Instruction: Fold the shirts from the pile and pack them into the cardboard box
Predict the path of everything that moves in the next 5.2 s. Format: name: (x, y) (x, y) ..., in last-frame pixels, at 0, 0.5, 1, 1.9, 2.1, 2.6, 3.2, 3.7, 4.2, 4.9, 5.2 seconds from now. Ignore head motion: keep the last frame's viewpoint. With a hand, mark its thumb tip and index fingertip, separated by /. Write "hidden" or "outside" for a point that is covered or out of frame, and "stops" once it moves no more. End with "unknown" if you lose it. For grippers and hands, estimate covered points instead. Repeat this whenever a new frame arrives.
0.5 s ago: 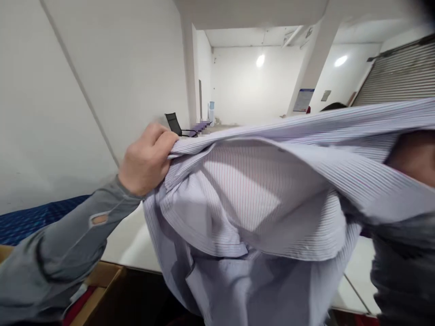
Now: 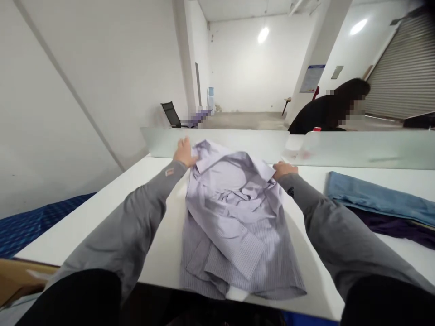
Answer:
lavender striped button-up shirt: (237, 222) (236, 225) (236, 218) (236, 231) (234, 225) (236, 223) (236, 233) (231, 225) (223, 209) (225, 209) (230, 211)

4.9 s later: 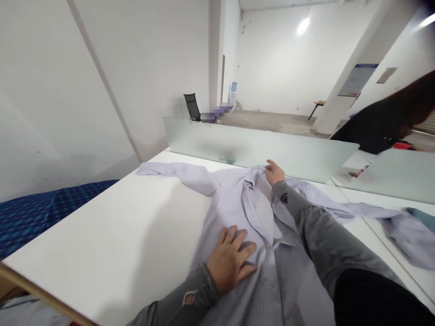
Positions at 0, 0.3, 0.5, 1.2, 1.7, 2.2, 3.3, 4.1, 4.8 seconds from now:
lavender striped button-up shirt: (260, 243) (271, 252) (270, 254) (269, 245) (266, 247) (273, 248) (271, 246) stops
left hand: (255, 271)/(257, 247) (254, 269)/(255, 246) (253, 263)/(253, 240) (261, 198)/(261, 193) (251, 198)/(247, 190) (306, 197)/(309, 181) (273, 188)/(274, 188) (252, 189)/(250, 192) (263, 187)/(260, 187)
right hand: (267, 172)/(267, 162) (314, 203)/(310, 200) (318, 227)/(314, 225) (310, 229)/(303, 226) (312, 229)/(305, 225) (310, 229)/(303, 226) (316, 226)/(307, 221) (298, 227)/(292, 221) (298, 228)/(291, 223)

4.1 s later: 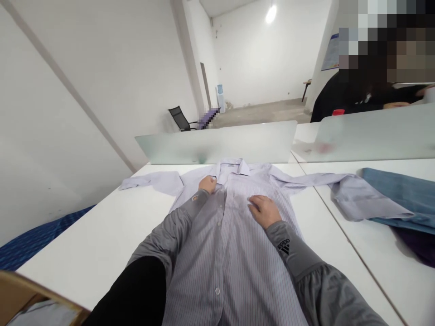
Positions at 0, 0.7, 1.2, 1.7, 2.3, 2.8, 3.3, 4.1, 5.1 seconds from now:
lavender striped button-up shirt: (230, 226) (230, 226) (229, 225) (227, 228) (224, 233) (221, 224) (222, 223) (222, 224) (219, 236)
left hand: (215, 180)/(214, 184) (226, 176)/(224, 177) (223, 192)/(223, 192) (216, 215)/(217, 207) (204, 219)/(208, 220) (207, 221)/(208, 223) (206, 221)/(204, 224) (207, 223)/(205, 224) (212, 284)/(224, 268)
right hand: (250, 205)/(247, 201) (251, 206)/(247, 202) (250, 206)/(246, 201) (246, 206)/(243, 199) (232, 210)/(229, 206) (218, 180)/(225, 182) (232, 174)/(232, 174) (218, 170)/(221, 168) (253, 242)/(257, 242)

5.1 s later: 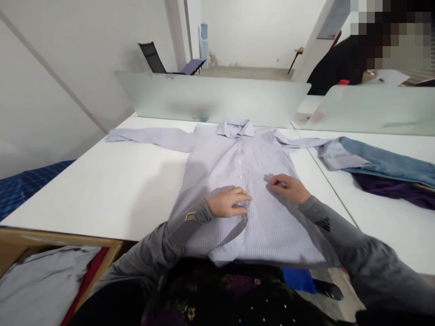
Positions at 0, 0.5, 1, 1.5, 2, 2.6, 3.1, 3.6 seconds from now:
lavender striped button-up shirt: (241, 183) (245, 195) (246, 197) (245, 192) (240, 187) (241, 186) stops
left hand: (248, 211)/(254, 202) (250, 299)/(259, 291) (173, 229)/(171, 235) (179, 179)/(180, 187) (190, 147)/(186, 147) (221, 180)/(220, 166) (233, 168)/(232, 168) unknown
right hand: (270, 186)/(271, 186) (328, 248)/(324, 242) (341, 255)/(342, 262) (323, 195)/(320, 202) (294, 160)/(292, 163) (281, 175)/(282, 166) (261, 172)/(261, 162) (244, 178)/(242, 165)

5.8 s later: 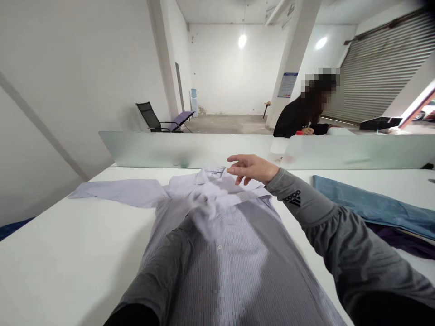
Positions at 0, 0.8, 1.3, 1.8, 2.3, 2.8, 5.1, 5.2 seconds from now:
right hand: (228, 169)/(226, 161) (261, 199)/(254, 197) (241, 203)/(240, 196) (246, 200)/(248, 193) (245, 200)/(247, 193) (246, 200)/(247, 193) (254, 195)/(251, 187) (253, 193)/(251, 189)

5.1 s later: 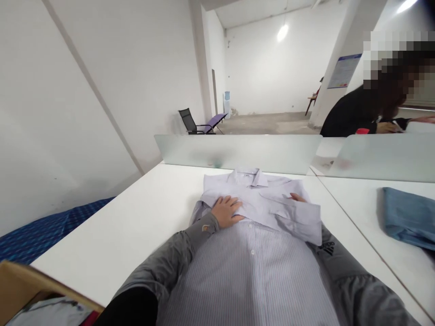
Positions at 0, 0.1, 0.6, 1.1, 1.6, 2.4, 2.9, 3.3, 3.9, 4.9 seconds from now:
lavender striped button-up shirt: (251, 243) (252, 244) (251, 244) (251, 244) (251, 243) (251, 243) (251, 242) (252, 244) (250, 252) (254, 271)
left hand: (242, 217)/(242, 203) (232, 212)/(233, 199) (198, 207)/(204, 196) (215, 203)/(212, 193) (209, 211)/(211, 196) (209, 191)/(214, 188) (215, 195)/(213, 186) (208, 216)/(210, 208) (215, 238)/(217, 220) outside
right hand: (293, 204)/(289, 194) (291, 202)/(289, 197) (288, 208)/(287, 205) (293, 201)/(305, 194) (296, 211)/(294, 197) (281, 209)/(277, 202) (278, 209)/(280, 200) (280, 207)/(282, 198) (276, 233)/(275, 216) outside

